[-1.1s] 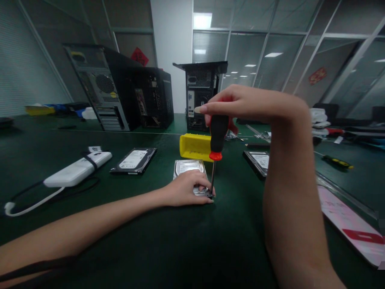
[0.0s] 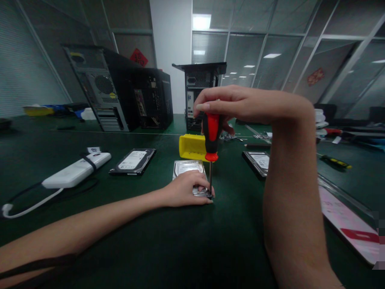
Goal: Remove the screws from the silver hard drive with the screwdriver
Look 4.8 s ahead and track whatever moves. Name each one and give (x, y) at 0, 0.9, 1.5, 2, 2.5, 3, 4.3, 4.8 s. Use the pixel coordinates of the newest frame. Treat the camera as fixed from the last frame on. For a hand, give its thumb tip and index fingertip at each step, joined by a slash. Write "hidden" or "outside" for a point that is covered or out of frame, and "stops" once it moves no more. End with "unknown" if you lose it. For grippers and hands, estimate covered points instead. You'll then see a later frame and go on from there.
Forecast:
red and black screwdriver: (212, 147) (214, 148) (219, 149) stops
right hand: (200, 111)/(194, 120) (208, 130)/(200, 126) (204, 132)/(210, 129) (202, 126)/(208, 133) (203, 110)/(204, 130) (200, 115)/(201, 133) (194, 121)/(197, 126) (212, 138)/(201, 125)

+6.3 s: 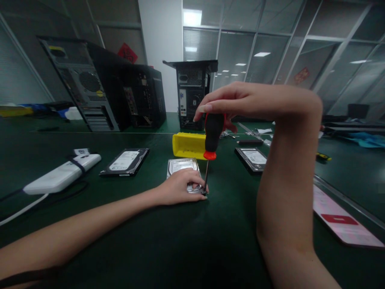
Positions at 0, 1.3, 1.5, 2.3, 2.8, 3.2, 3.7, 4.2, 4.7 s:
right hand: (202, 111)/(195, 121) (198, 98)/(200, 121) (193, 107)/(194, 124) (198, 96)/(201, 120) (199, 108)/(206, 123) (192, 100)/(197, 123) (198, 116)/(197, 128) (185, 109)/(201, 128) (187, 112)/(185, 125)

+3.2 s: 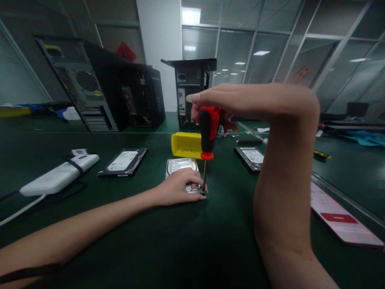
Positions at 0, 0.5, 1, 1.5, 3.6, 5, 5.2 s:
red and black screwdriver: (208, 146) (208, 148) (207, 146) (203, 147) (186, 145) hidden (201, 146)
left hand: (206, 199)/(208, 193) (206, 198)/(207, 192) (206, 199)/(208, 193) (205, 199)/(208, 192) (202, 198)/(200, 194) stops
right hand: (189, 99)/(195, 123) (195, 116)/(194, 128) (182, 109)/(199, 128) (184, 112)/(183, 125) (163, 103)/(176, 122) unknown

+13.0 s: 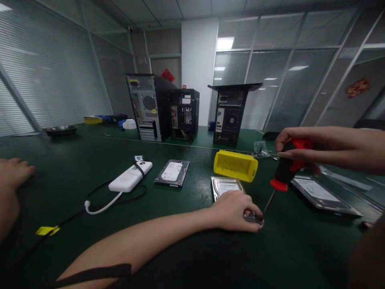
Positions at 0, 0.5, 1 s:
right hand: (283, 154)/(277, 158) (295, 150)/(278, 147) (297, 146)/(272, 147)

